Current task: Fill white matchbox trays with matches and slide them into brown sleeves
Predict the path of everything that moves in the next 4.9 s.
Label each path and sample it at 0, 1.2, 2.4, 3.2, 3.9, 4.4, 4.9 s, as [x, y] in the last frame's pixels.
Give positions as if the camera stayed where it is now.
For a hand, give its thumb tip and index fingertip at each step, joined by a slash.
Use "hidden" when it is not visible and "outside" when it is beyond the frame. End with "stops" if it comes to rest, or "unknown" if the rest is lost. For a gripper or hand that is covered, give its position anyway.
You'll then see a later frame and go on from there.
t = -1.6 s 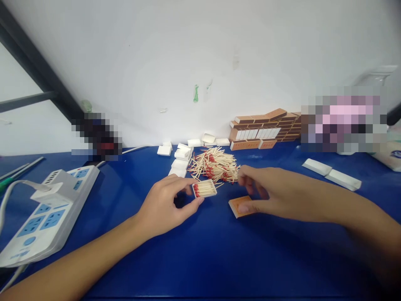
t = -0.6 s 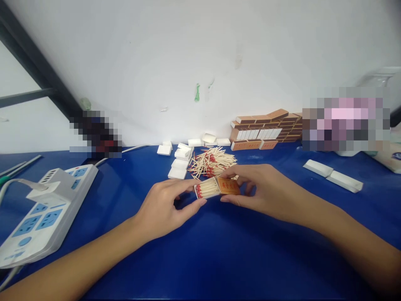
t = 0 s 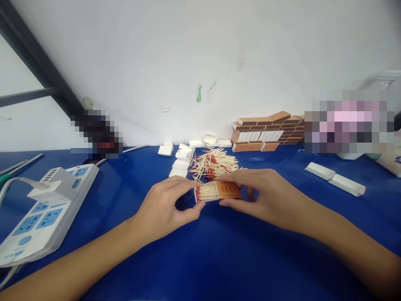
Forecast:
white tray full of matches: [207, 192] [204, 214] hidden hidden hidden hidden hidden
brown matchbox sleeve: [228, 191] [210, 210] [202, 196] [178, 181] [159, 169] stops
left hand: [202, 202]/[203, 185] [220, 233]/[215, 190] [199, 206]/[201, 172] [182, 180]/[182, 174] [186, 186]/[188, 176] [186, 187]/[188, 175] [184, 182]/[182, 172]
right hand: [223, 200]/[216, 181] [216, 215]/[193, 197] [210, 217]/[205, 186] [233, 178]/[234, 181] [234, 184]/[238, 188] [235, 183]/[239, 188] [236, 180]/[237, 184]

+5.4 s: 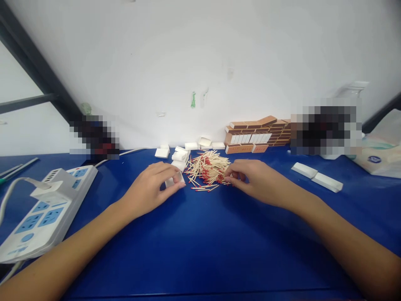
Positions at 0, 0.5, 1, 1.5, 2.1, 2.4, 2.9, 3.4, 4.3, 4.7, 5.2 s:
white matchbox tray: [175, 179] [197, 217] [200, 207] [200, 208] [200, 209] [200, 209] [200, 203] [209, 195] [207, 202] stops
few red-tipped matches: hidden hidden hidden hidden hidden hidden [232, 175] [212, 182] [207, 197] [208, 202] [208, 205]
left hand: [183, 185]/[180, 184] [198, 227]/[202, 205] [199, 219]/[195, 203] [198, 223]/[196, 204] [195, 219]/[196, 204] [196, 218]/[196, 204] [197, 212]/[197, 199] [206, 205]/[200, 195] [205, 213]/[201, 200] stops
right hand: [227, 178]/[229, 183] [226, 180]/[227, 184] [232, 175]/[232, 179] [239, 181]/[239, 180] [239, 181]/[245, 183] [239, 180]/[245, 184] [238, 174]/[245, 180] [217, 181]/[221, 187] [213, 196]/[217, 202] [215, 198]/[218, 202] [218, 186]/[217, 189]

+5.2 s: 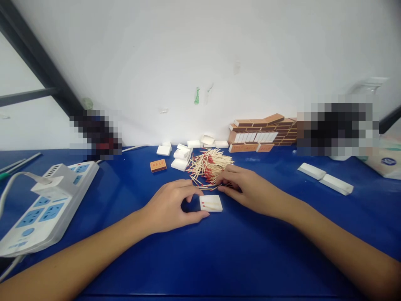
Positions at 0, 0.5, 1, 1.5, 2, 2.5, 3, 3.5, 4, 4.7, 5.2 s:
few red-tipped matches: hidden [216, 188] [211, 197] [212, 201] [211, 202] hidden hidden hidden hidden hidden hidden
right hand: [221, 185]/[220, 188] [222, 185]/[225, 191] [217, 194]/[221, 199] [217, 198]/[222, 202] [216, 199]/[222, 205] [240, 172]/[242, 176] [233, 186]/[239, 188] [229, 182]/[236, 187] [218, 186]/[213, 186] [233, 179]/[237, 181] [221, 193]/[225, 198]

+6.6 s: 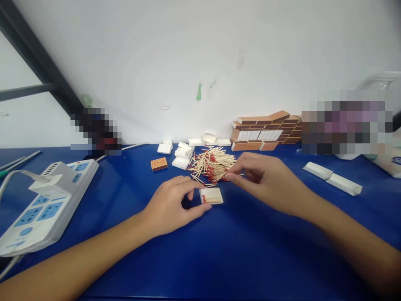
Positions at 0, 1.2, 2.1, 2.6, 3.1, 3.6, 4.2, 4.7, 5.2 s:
white matchbox tray: [211, 196] [218, 216] [212, 203] [211, 207] [212, 208] [218, 222] [219, 223] [215, 211] [209, 200]
left hand: [209, 206]/[207, 192] [213, 226]/[210, 210] [209, 214]/[205, 199] [211, 218]/[207, 204] [211, 219]/[206, 206] [213, 237]/[209, 218] [213, 238]/[211, 218] [212, 226]/[209, 210] [207, 209]/[202, 198]
right hand: [228, 177]/[230, 182] [216, 188]/[217, 193] [218, 199]/[220, 204] [213, 208]/[216, 215] [211, 204]/[216, 208] [206, 187]/[194, 184] [213, 192]/[203, 195] [218, 188]/[220, 195] [212, 197]/[212, 201]

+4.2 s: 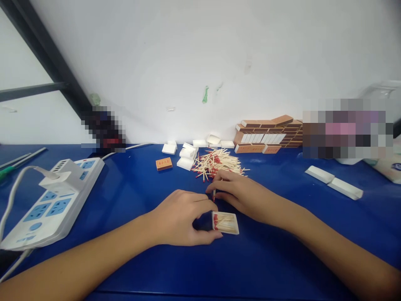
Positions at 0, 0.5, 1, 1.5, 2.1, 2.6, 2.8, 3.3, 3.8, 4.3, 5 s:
white matchbox tray: [226, 222] [222, 211] [215, 200] stops
few red-tipped matches: hidden hidden hidden hidden [235, 184] [228, 181] [216, 195] [216, 200] [217, 198] [217, 198] hidden
left hand: [220, 236]/[217, 217] [218, 225]/[215, 210] [213, 209]/[207, 198] [214, 210]/[211, 196] stops
right hand: [219, 192]/[208, 195] [224, 188]/[226, 196] [219, 196]/[219, 200] [236, 177]/[234, 179] [238, 183]/[244, 187] [232, 181]/[237, 188] [222, 192]/[226, 198] [219, 200]/[225, 205] [221, 196]/[225, 202] [223, 195]/[225, 201] [249, 173]/[251, 175]

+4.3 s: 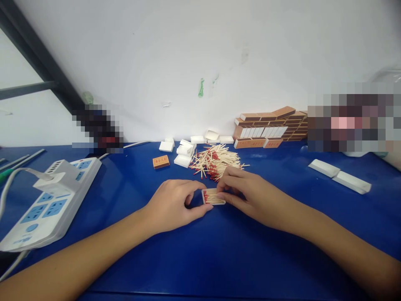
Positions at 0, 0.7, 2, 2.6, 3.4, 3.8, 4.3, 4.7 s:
right hand: [219, 193]/[221, 199] [247, 169]/[249, 171] [232, 181]/[235, 182] [219, 192]/[223, 196] [236, 176]/[239, 181] [230, 183]/[234, 188] [225, 190]/[227, 194] [221, 193]/[223, 199]

